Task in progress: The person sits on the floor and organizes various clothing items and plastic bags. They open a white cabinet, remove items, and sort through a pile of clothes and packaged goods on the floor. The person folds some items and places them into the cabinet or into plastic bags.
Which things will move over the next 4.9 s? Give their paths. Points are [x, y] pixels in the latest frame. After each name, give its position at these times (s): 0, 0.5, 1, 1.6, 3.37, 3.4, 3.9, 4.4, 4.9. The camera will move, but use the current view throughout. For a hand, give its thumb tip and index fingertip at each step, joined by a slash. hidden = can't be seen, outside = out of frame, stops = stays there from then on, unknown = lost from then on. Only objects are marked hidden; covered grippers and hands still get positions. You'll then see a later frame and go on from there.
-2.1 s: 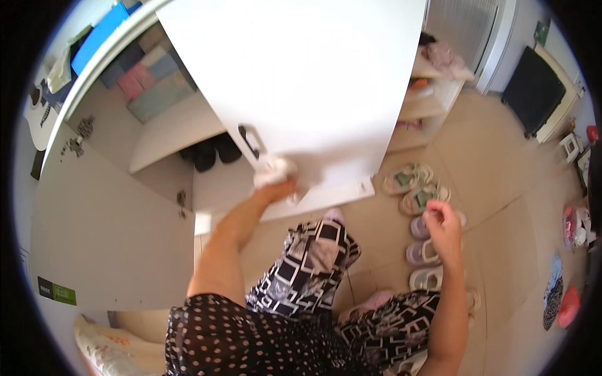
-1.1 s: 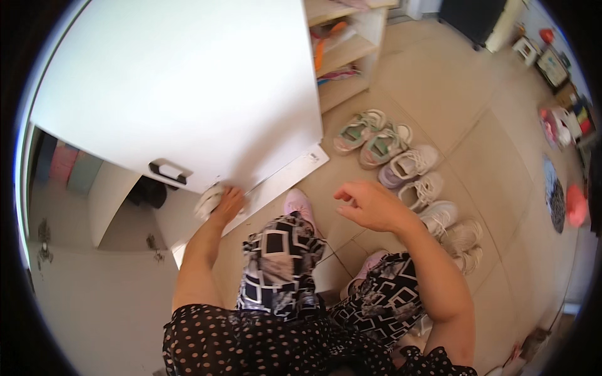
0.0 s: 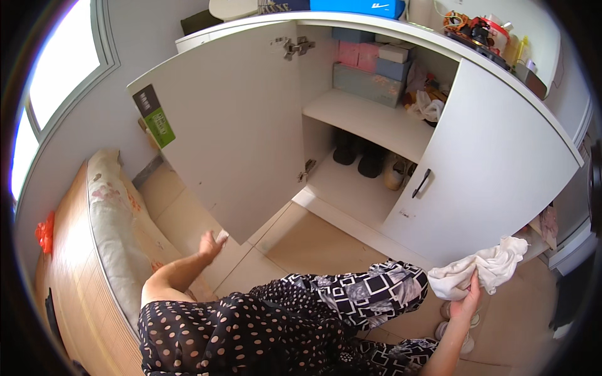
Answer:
white cloth with pink patch: [475, 269] [479, 285] [476, 282] [491, 160] [353, 222] [355, 223] [471, 291] [485, 352] [395, 325]
white cabinet door with green sticker: [230, 127] [228, 133] [279, 137] stops
left hand: [227, 239]/[213, 230] [220, 213]/[213, 206] [282, 241]/[280, 230] [474, 172]/[487, 155] [360, 219]/[367, 222] [363, 219]/[370, 221] [477, 286]/[467, 290] [337, 339]/[331, 331] [334, 352]/[323, 348]
right hand: [477, 272]/[474, 263] [481, 288]/[478, 280] [477, 285]/[475, 277] [448, 294]/[462, 277] [437, 310]/[444, 302] [436, 310]/[444, 302] [452, 303]/[478, 296] [481, 352]/[488, 354] [394, 354]/[403, 339]

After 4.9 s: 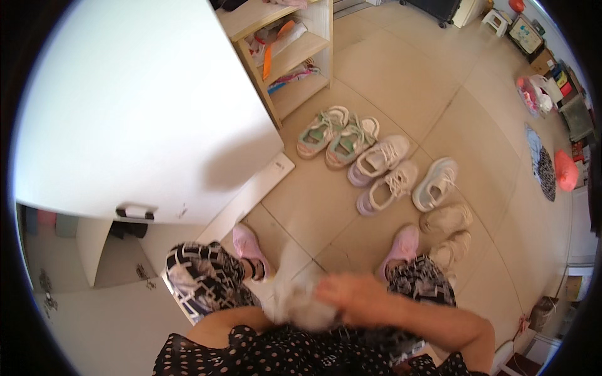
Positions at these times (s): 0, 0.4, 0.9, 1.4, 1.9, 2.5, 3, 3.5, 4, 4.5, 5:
white cloth with pink patch: [303, 299] [349, 242] [385, 178] [382, 188] [389, 230] [402, 206] [400, 194] [401, 190] [399, 187] [396, 201] [384, 198]
small white sock with red trim: [257, 44] [257, 44] [257, 44] [257, 44] [257, 44] [257, 44] [259, 39] [280, 54] [274, 51] [294, 68] [292, 104]
orange strap: [268, 55] [268, 55] [268, 55] [268, 55] [268, 55] [268, 55] [268, 55] [268, 55] [290, 30] [314, 43] [316, 88]
left hand: [340, 312]/[336, 313] [368, 293]/[363, 297] [383, 264]/[376, 268] [344, 182]/[342, 178] [290, 87]/[287, 71] [276, 69]/[280, 64] [255, 60]/[254, 54] [269, 61]/[263, 49] [264, 58]/[258, 51] [277, 82]/[279, 66] [278, 106]/[283, 106]
right hand: [344, 307]/[328, 292] [379, 262]/[369, 242] [406, 184]/[398, 177] [411, 189]/[398, 184] [412, 225]/[404, 220] [425, 212]/[420, 208] [423, 199]/[419, 195] [425, 197]/[421, 194] [423, 196]/[420, 193] [418, 204]/[414, 199] [404, 194]/[400, 192]

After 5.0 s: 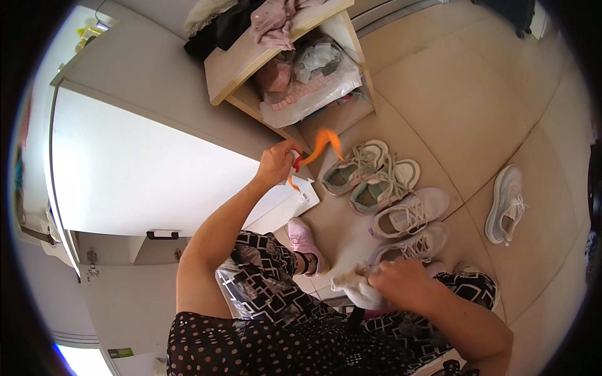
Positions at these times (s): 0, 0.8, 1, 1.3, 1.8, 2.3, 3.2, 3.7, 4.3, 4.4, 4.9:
white cloth with pink patch: [359, 286] [356, 238] stops
small white sock with red trim: [294, 162] [313, 158] [322, 173] [311, 155] [295, 131] [284, 114] hidden hidden hidden hidden hidden
orange strap: [322, 143] [347, 155] [352, 187] [355, 185] [362, 189] [339, 165] [340, 156] [343, 151] [347, 149] [345, 153] [391, 183]
clear plastic bag of white packets: [315, 58] [315, 58] [315, 58] [315, 58] [328, 77] [332, 90] [342, 93] [349, 92] [362, 94] [362, 93] [397, 119]
plastic bags with pink and beige garments: [280, 85] [280, 85] [280, 85] [280, 85] [280, 85] [280, 85] [281, 82] [282, 92] [292, 101] [290, 101] [329, 135]
left hand: [289, 154]/[297, 152] [316, 136]/[327, 138] [331, 153]/[343, 153] [311, 116]/[302, 104] [312, 125]/[319, 118] [282, 107]/[286, 91] [293, 121]/[289, 101] [304, 132]/[303, 128] [293, 114]/[287, 93] [291, 113]/[286, 96] [338, 157]/[341, 149]
right hand: [385, 287]/[384, 283] [347, 178]/[358, 137] [344, 172]/[343, 151] [367, 163]/[356, 164] [335, 140]/[338, 144] [337, 119]/[333, 119] [351, 120]/[350, 123] [349, 118]/[349, 120] [352, 123]/[356, 124] [349, 123]/[353, 124] [391, 156]/[390, 158]

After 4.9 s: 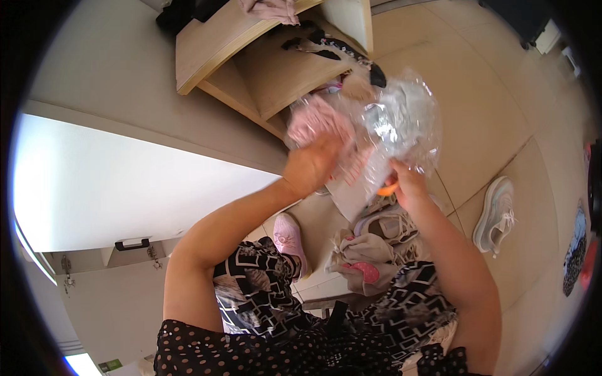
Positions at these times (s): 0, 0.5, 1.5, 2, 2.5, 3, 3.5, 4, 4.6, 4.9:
small white sock with red trim: hidden hidden [363, 249] [261, 66] [260, 87] [243, 68] [276, 91] [219, 73] [262, 87] [247, 90]
orange strap: [388, 189] [439, 247] [463, 191] [424, 226] [428, 209] [455, 243] [455, 225] [454, 217] [444, 224] [439, 227]
clear plastic bag of white packets: [400, 118] [432, 201] [406, 221] stops
plastic bags with pink and beige garments: [325, 132] [369, 183] stops
black patterned socks: [337, 49] [337, 49] [458, 239] [426, 221] [441, 205] [451, 257] [453, 244] [448, 237] [435, 255] [427, 260]
bundle of black and white clothes: hidden hidden hidden [251, 27] [251, 27] [251, 27] [251, 27] [223, 38] [266, 42] [257, 50]
butterfly-print fabric pouch: hidden hidden [264, 22] [264, 22] [264, 22] [252, 28] [297, 37] [372, 120] stops
left hand: [333, 158]/[338, 149] [334, 95]/[337, 83] [377, 226]/[395, 208] [265, 42]/[259, 33] [267, 62]/[266, 55] [246, 50]/[241, 45] [271, 47]/[272, 42] [228, 48]/[220, 42] [252, 63]/[244, 58] [227, 65]/[234, 64]
right hand: [391, 159]/[389, 162] [438, 232]/[440, 242] [418, 253]/[424, 220] [410, 272]/[412, 252] [428, 248]/[428, 232] [447, 282]/[450, 272] [446, 276]/[451, 248] [450, 263]/[448, 237] [429, 278]/[438, 247] [431, 279]/[433, 247]

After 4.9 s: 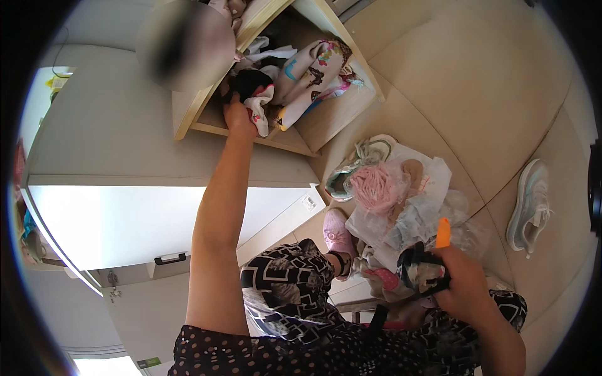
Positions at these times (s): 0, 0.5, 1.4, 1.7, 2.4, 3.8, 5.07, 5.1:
small white sock with red trim: [260, 108] [277, 154] [345, 251] [343, 265] [445, 297] [442, 296] [450, 275] [449, 273]
orange strap: [443, 234] [453, 291] [470, 268] [455, 263] [452, 276] [458, 270] hidden hidden
black patterned socks: [423, 270] [440, 232] [446, 254] [469, 253] [469, 253] [469, 253] hidden hidden
bundle of black and white clothes: [256, 73] [276, 84] [415, 220] [411, 221] [409, 212] [366, 186] [271, 232] [262, 240]
left hand: [236, 89]/[243, 86] [249, 118]/[270, 110] [357, 226]/[379, 207] [346, 239]/[349, 221] [429, 225]/[441, 200] [333, 193]/[334, 183] [230, 237]/[270, 204] [224, 244]/[259, 213]
right hand: [433, 286]/[434, 254] [447, 247]/[448, 227] [457, 272]/[463, 246] [437, 286]/[438, 261] [449, 304]/[446, 297] [449, 302]/[443, 294] [452, 285]/[450, 273] [451, 284]/[449, 271]

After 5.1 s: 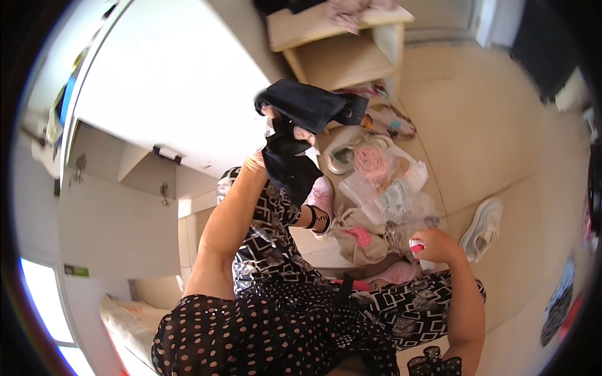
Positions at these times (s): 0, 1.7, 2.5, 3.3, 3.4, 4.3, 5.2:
white cabinet door with black handle: [169, 85] [144, 122] [202, 124] [102, 145] [95, 148] [194, 93] [213, 88]
small white sock with red trim: [416, 246] [76, 73] hidden [49, 97] [49, 105] outside hidden
orange strap: hidden [106, 95] hidden [53, 86] [50, 96] [156, 22] [394, 229]
bundle of black and white clothes: [301, 127] [182, 228] [216, 167] [184, 99] [159, 62] hidden hidden
left hand: [272, 115]/[305, 111] [184, 210]/[187, 206] [213, 164]/[217, 165] [174, 77]/[192, 75] [141, 68]/[146, 79] [176, 172]/[179, 167] [272, 134]/[276, 134]
right hand: [417, 256]/[416, 246] [73, 81]/[81, 73] unknown

